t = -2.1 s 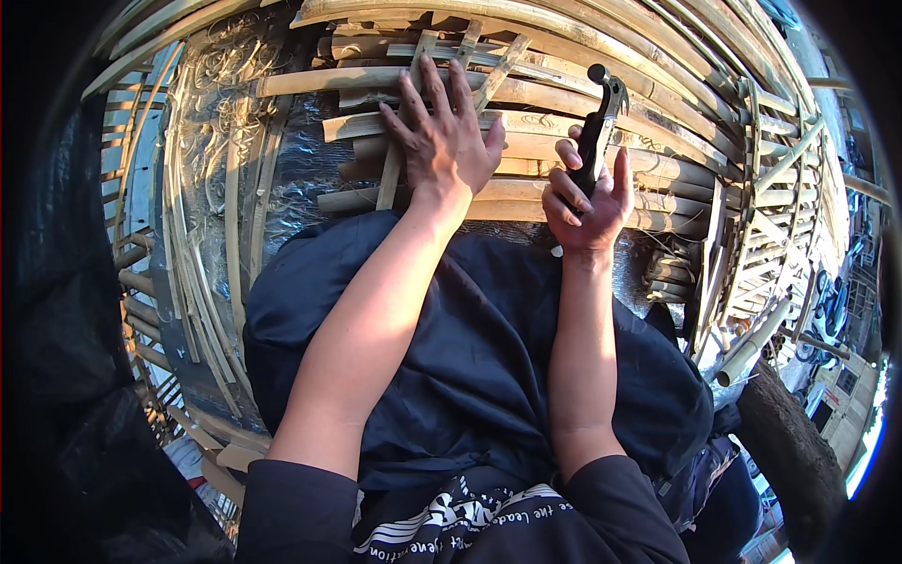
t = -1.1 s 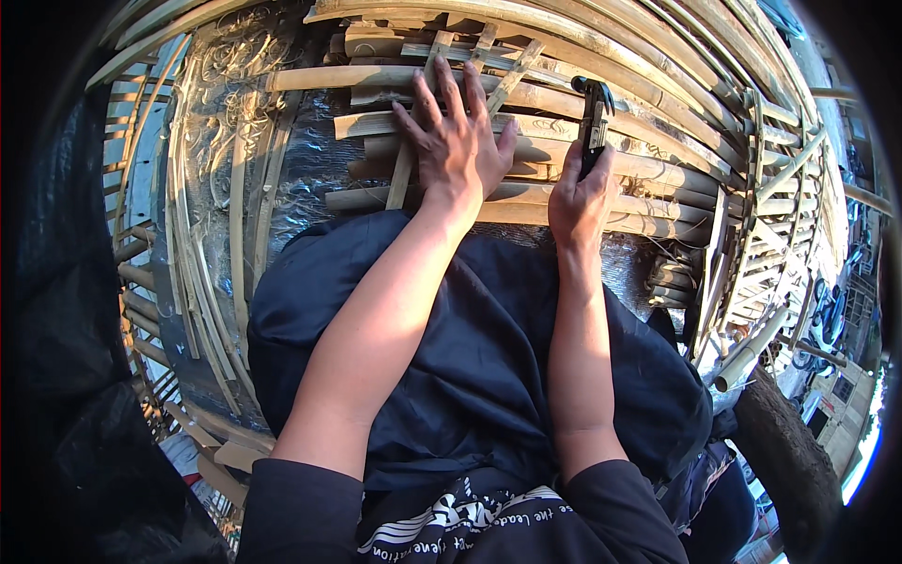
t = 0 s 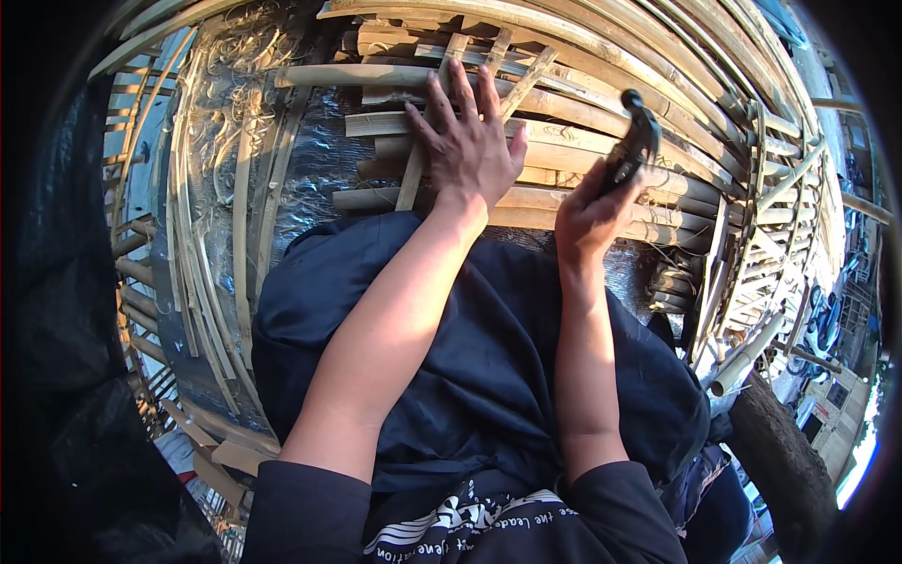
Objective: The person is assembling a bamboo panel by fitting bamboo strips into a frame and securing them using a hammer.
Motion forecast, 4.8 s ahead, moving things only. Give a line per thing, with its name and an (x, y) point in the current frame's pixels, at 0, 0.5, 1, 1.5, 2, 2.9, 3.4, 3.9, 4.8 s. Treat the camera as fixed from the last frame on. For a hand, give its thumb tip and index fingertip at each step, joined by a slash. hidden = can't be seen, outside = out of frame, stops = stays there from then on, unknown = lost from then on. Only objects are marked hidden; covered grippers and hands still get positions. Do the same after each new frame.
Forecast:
black claw hammer: (634, 145) (658, 182) (659, 200) (691, 211) (685, 231) (596, 180) (590, 160) (597, 143) (601, 145)
right hand: (596, 157)/(617, 161) (608, 163)/(620, 162) (597, 158)/(619, 160) (620, 159)/(631, 165) (609, 166)/(627, 171) (607, 200)/(634, 170) (607, 176)/(630, 146) (608, 164)/(636, 138) (617, 160)/(639, 136)

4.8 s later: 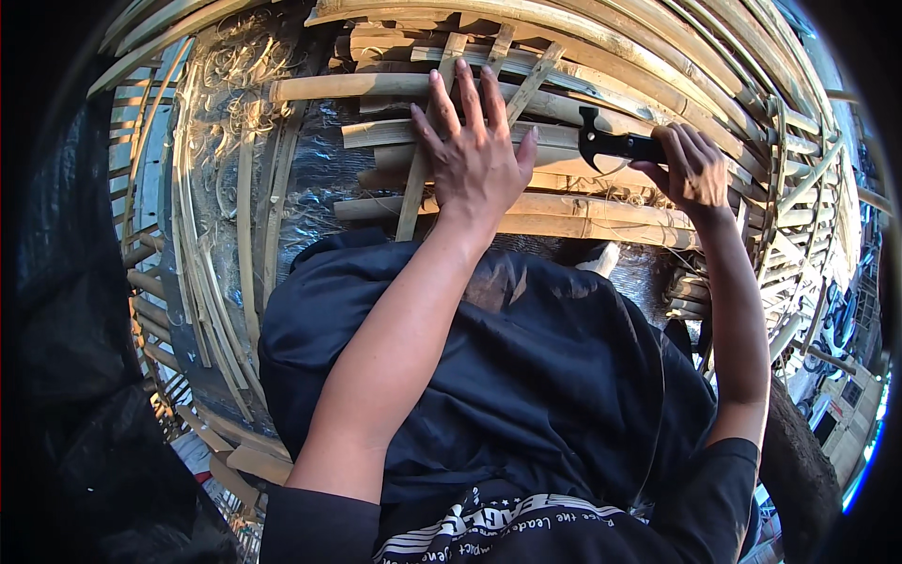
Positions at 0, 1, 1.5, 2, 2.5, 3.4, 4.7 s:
black claw hammer: (617, 145) (620, 158) (646, 134) (620, 154) (624, 170) (616, 135) (657, 155)
right hand: (634, 162)/(658, 136) (632, 176)/(658, 141) (655, 152)/(683, 129) (634, 158)/(657, 128) (633, 189)/(654, 177) (598, 165)/(616, 153) (622, 174)/(638, 170)

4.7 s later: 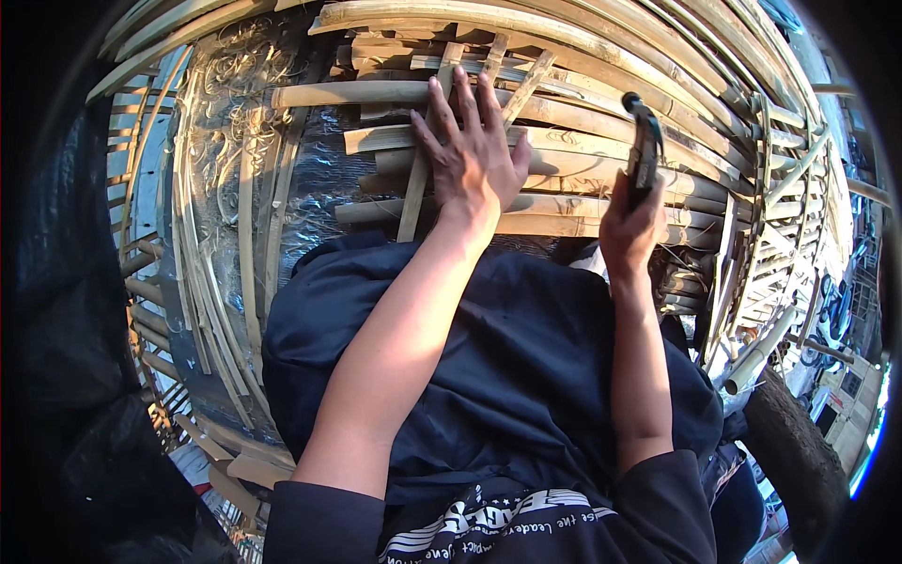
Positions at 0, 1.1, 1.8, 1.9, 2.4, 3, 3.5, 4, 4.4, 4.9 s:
black claw hammer: (644, 151) (666, 166) (604, 184) (604, 176) (615, 116) (612, 153) (611, 129) (605, 136) stops
right hand: (611, 171)/(626, 166) (629, 179)/(645, 168) (622, 189)/(632, 158) (627, 176)/(633, 156) (635, 142)/(647, 121) (632, 164)/(640, 138) (628, 149)/(641, 128) (624, 161)/(633, 133) (621, 159)/(640, 141) (630, 154)/(645, 132)

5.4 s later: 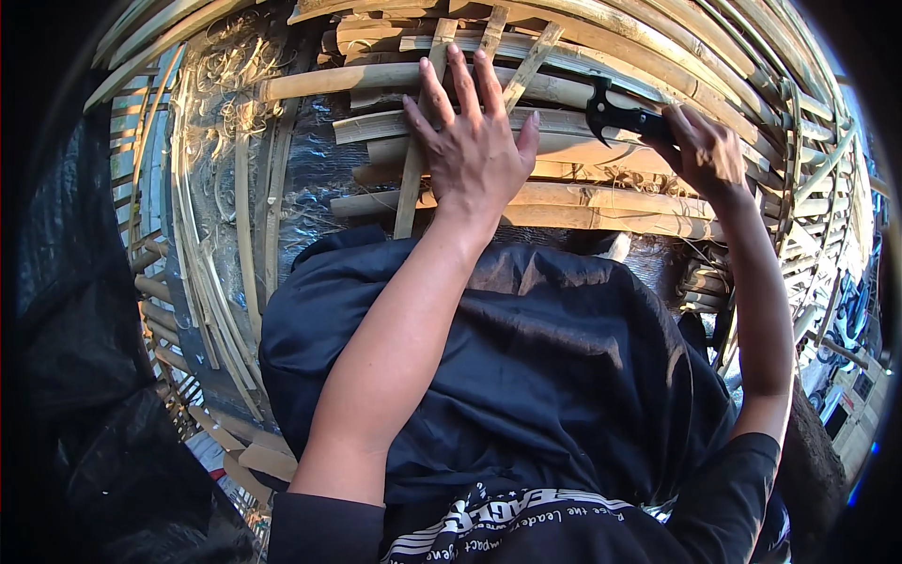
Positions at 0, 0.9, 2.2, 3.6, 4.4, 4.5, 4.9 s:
black claw hammer: (627, 120) (623, 120) (614, 124) (622, 150) (683, 202) (671, 190) (653, 171)
left hand: (531, 116)/(480, 56) (530, 116)/(478, 56) (533, 115)/(483, 54) (474, 110)/(463, 47) (486, 108)/(482, 54) (482, 110)/(477, 56) (502, 111)/(482, 58)
right hand: (649, 136)/(669, 121) (643, 140)/(662, 120) (589, 150)/(612, 132) (595, 172)/(622, 155) (659, 212)/(672, 207) (648, 202)/(662, 198) (631, 179)/(643, 181)

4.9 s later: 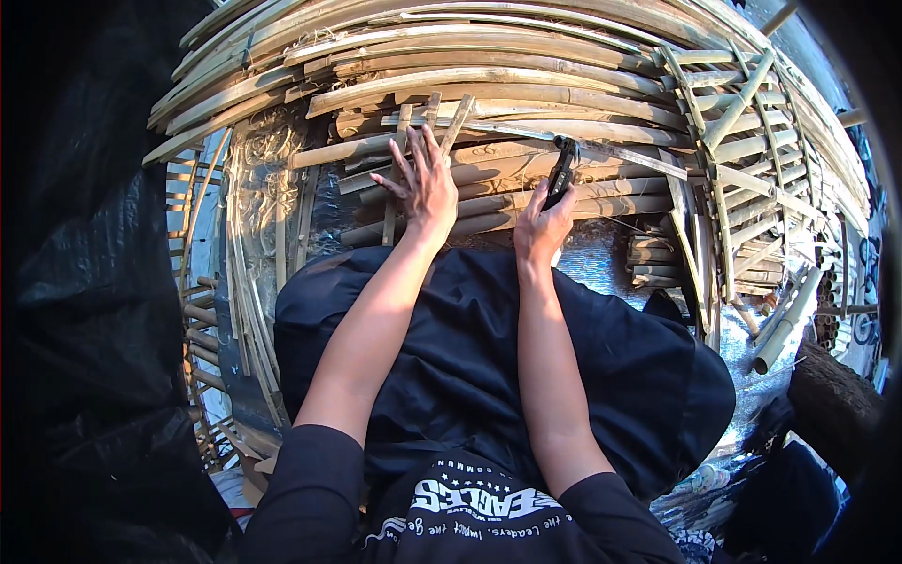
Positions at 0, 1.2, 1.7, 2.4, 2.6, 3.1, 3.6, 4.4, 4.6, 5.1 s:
black claw hammer: (562, 171) (564, 167) (559, 166) (561, 166) (562, 167) (557, 166) (555, 167) (519, 164) (524, 158) (510, 168)
left hand: (445, 160)/(423, 127) (499, 151)/(493, 115) (492, 131)/(494, 125) (493, 125)/(494, 123) (492, 126)/(494, 123) (494, 124)/(494, 121) (492, 134)/(491, 119) (459, 150)/(415, 124) stops
right hand: (543, 181)/(559, 182) (543, 176)/(558, 181) (542, 178)/(553, 183) (541, 176)/(554, 182) (543, 178)/(556, 182) (538, 175)/(550, 179) (536, 176)/(547, 182) (526, 190)/(528, 160) (529, 182)/(535, 153) (521, 188)/(520, 155)

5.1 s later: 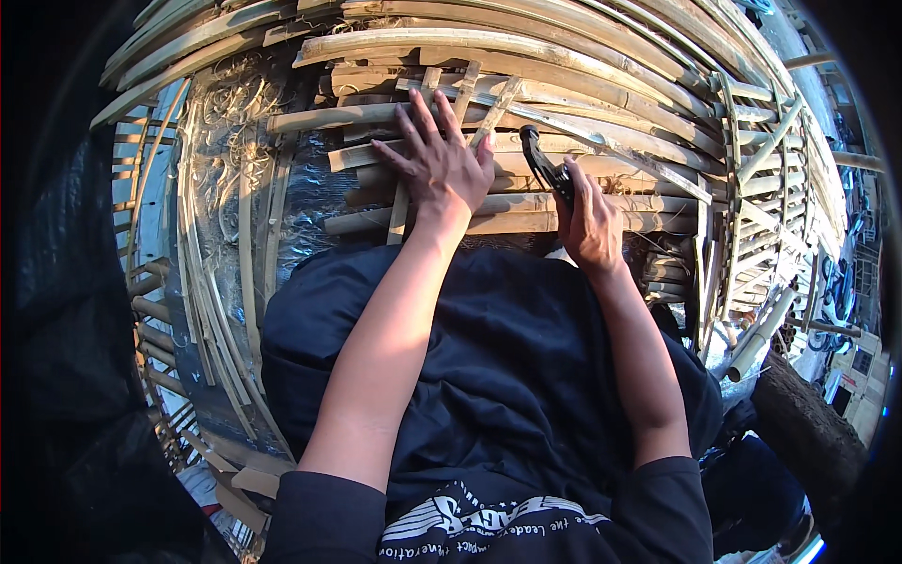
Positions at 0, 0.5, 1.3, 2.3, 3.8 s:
black claw hammer: (550, 166) (573, 159) (596, 161) (600, 175) (605, 170)
right hand: (556, 190)/(568, 155) (568, 189)/(584, 154) (583, 188)/(604, 165) (586, 194)/(604, 174) (584, 184)/(605, 167)

